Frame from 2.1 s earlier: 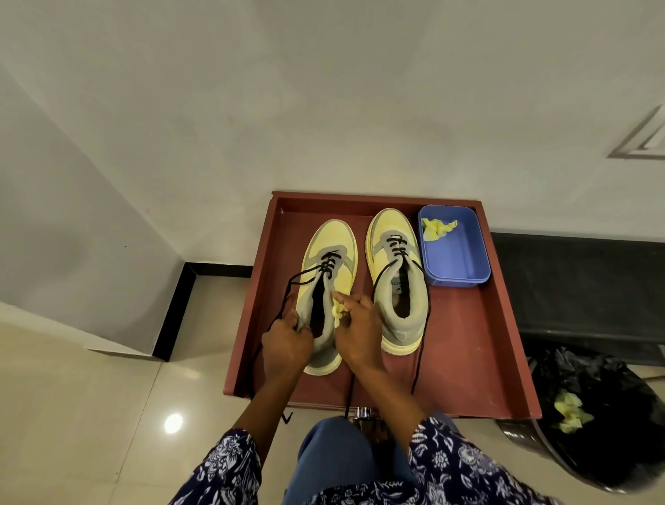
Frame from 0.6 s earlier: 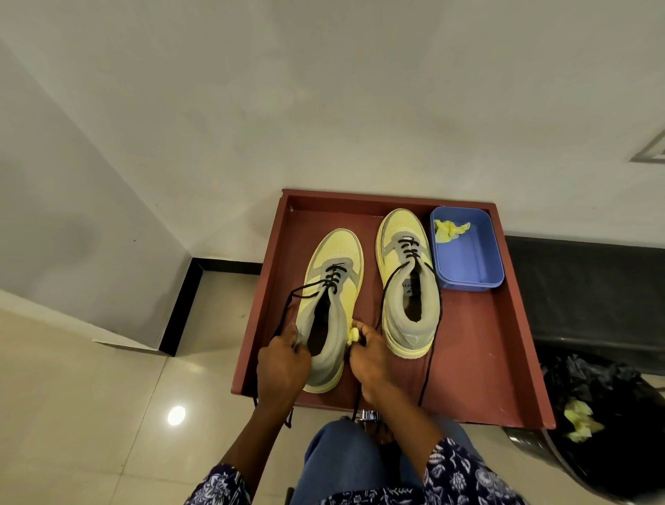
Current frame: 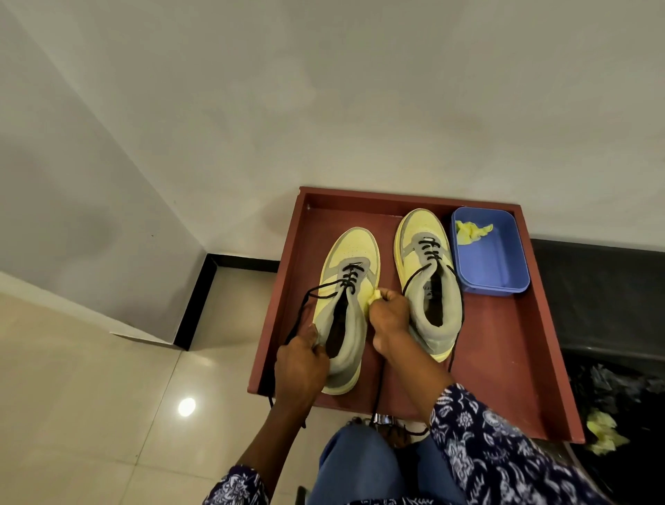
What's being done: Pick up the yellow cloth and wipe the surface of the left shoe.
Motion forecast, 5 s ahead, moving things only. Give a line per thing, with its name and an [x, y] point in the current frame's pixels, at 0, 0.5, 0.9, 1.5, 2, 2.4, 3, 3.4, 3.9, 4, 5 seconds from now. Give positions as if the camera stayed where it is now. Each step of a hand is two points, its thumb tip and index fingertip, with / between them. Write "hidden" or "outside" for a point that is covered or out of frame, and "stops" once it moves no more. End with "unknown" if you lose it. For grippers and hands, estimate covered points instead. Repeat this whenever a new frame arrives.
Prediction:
small yellow cloth: [374, 298] [376, 256] [362, 299] [366, 322] [372, 284] [354, 330] [359, 331] [365, 293] [365, 356] [363, 364] [376, 261]
right hand: [372, 302]/[370, 287] [377, 269]/[375, 249] [364, 307]/[358, 287] [359, 336]/[361, 321] [371, 291]/[373, 274] [355, 340]/[351, 321] [361, 333]/[358, 319] [373, 296]/[368, 286] [364, 363]/[358, 348] [364, 371]/[353, 365] [382, 266]/[379, 256]

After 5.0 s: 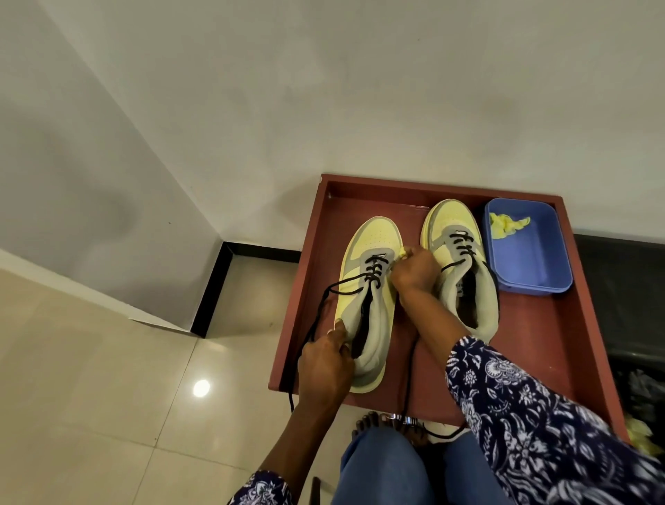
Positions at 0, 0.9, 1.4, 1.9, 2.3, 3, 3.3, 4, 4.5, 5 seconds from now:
small yellow cloth: [402, 255] hidden hidden [377, 216] [361, 227] [345, 269] [361, 267] [397, 261] [383, 305] [380, 313]
right hand: [409, 260]/[405, 250] [381, 229]/[364, 219] [381, 245]/[366, 239] [393, 228]/[379, 214] [378, 235]/[363, 225] [363, 257]/[346, 264] [382, 251]/[364, 250] [401, 270]/[401, 253] [392, 313]/[382, 294] [391, 320]/[378, 303]

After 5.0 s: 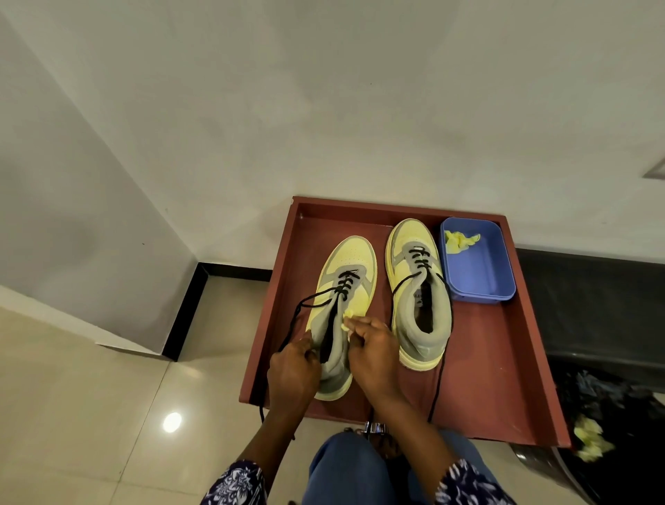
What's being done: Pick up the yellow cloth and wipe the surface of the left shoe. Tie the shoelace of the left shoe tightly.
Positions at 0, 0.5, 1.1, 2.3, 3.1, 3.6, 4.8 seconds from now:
small yellow cloth: [346, 323] [352, 346] [353, 376] [369, 384] [407, 354] [453, 332] [477, 281]
left hand: [305, 345]/[313, 334] [309, 345]/[310, 331] [308, 344]/[310, 333] [331, 356]/[337, 360] [401, 365]/[402, 355] [444, 347]/[461, 340] [475, 297]/[475, 275]
right hand: [356, 329]/[344, 314] [359, 352]/[351, 334] [357, 381]/[342, 385] [372, 378]/[367, 374] [405, 372]/[391, 369] [453, 343]/[449, 327] [494, 278]/[489, 274]

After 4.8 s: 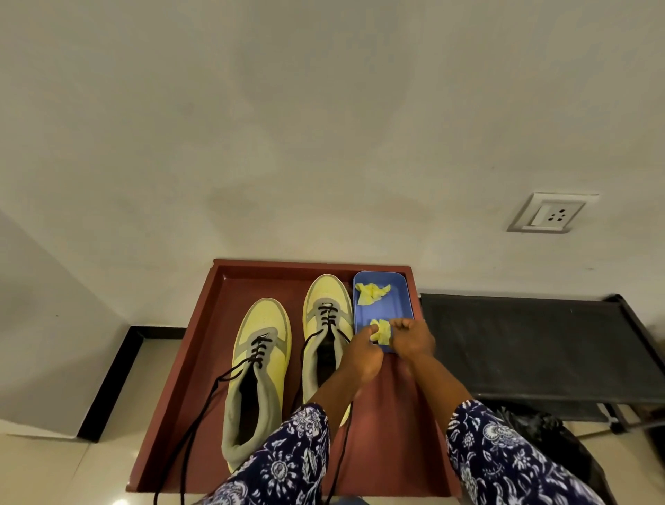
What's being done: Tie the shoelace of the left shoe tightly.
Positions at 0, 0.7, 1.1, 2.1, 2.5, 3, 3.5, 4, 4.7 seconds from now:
black shoelace: [255, 354] [255, 354] [246, 362] [246, 356] [248, 356] [248, 359] [242, 352] [227, 362] [197, 362]
left hand: [372, 350]/[376, 328] [270, 342]/[276, 331] [224, 372]/[232, 389] [247, 363]/[249, 366] [232, 361]/[236, 363] [239, 363]/[246, 364] [233, 340]/[247, 343] [225, 297]/[236, 305] [185, 215]/[191, 220]
right hand: [393, 329]/[392, 325] [317, 335]/[308, 329] [253, 364]/[252, 346] [256, 357]/[259, 373] [270, 345]/[265, 360] [266, 346]/[261, 364] [259, 323]/[248, 344] [237, 284]/[216, 311] [203, 203]/[182, 240]

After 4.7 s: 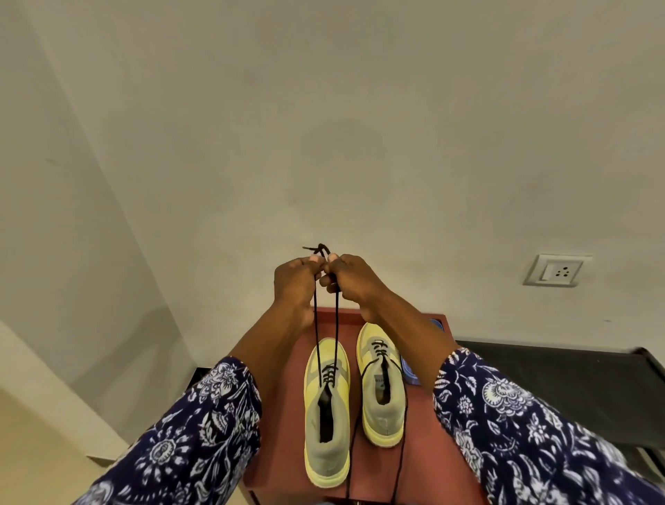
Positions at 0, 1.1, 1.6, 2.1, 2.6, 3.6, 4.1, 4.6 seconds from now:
black shoelace: [327, 344] [327, 323] [327, 321] [327, 323] [327, 322] [327, 325] [328, 325] [327, 361]
left hand: [320, 260]/[328, 262] [318, 167]/[323, 166] [322, 160]/[327, 156] [322, 160]/[326, 157] [322, 156]/[326, 153] [315, 151]/[320, 149] [316, 155]/[321, 153] [307, 189]/[311, 189]
right hand: [332, 253]/[324, 272] [331, 164]/[328, 168] [329, 155]/[330, 158] [332, 155]/[332, 155] [331, 152]/[333, 152] [328, 152]/[330, 152] [334, 155]/[333, 156] [333, 195]/[331, 198]

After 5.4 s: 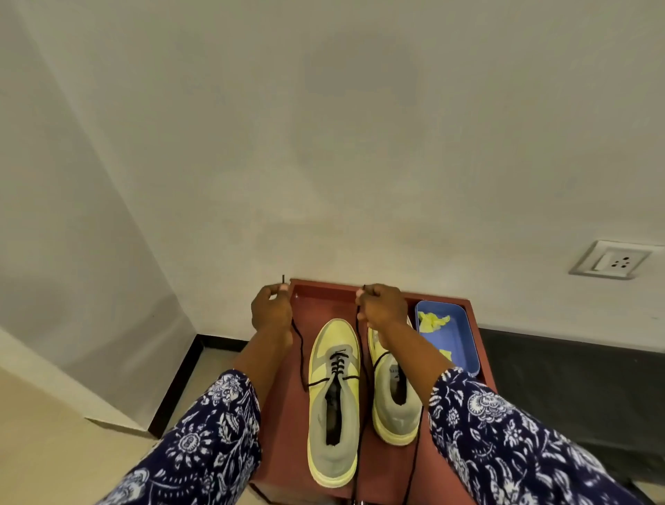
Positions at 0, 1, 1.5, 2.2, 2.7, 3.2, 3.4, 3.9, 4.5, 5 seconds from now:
left hand: [285, 286]/[290, 288] [309, 362]/[299, 367] [333, 358]/[339, 360] [341, 359]/[345, 370] [329, 357]/[332, 362] [331, 355]/[329, 362] [330, 360]/[327, 362] [332, 372]/[329, 359] [330, 367]/[337, 360] [332, 368]/[339, 360]
right hand: [358, 292]/[355, 300] [357, 373]/[350, 381] [354, 372]/[343, 357] [351, 371]/[335, 341] [347, 368]/[343, 359] [341, 370]/[337, 375] [343, 375]/[333, 371] [339, 373]/[336, 372] [350, 364]/[342, 349] [343, 359]/[337, 350]

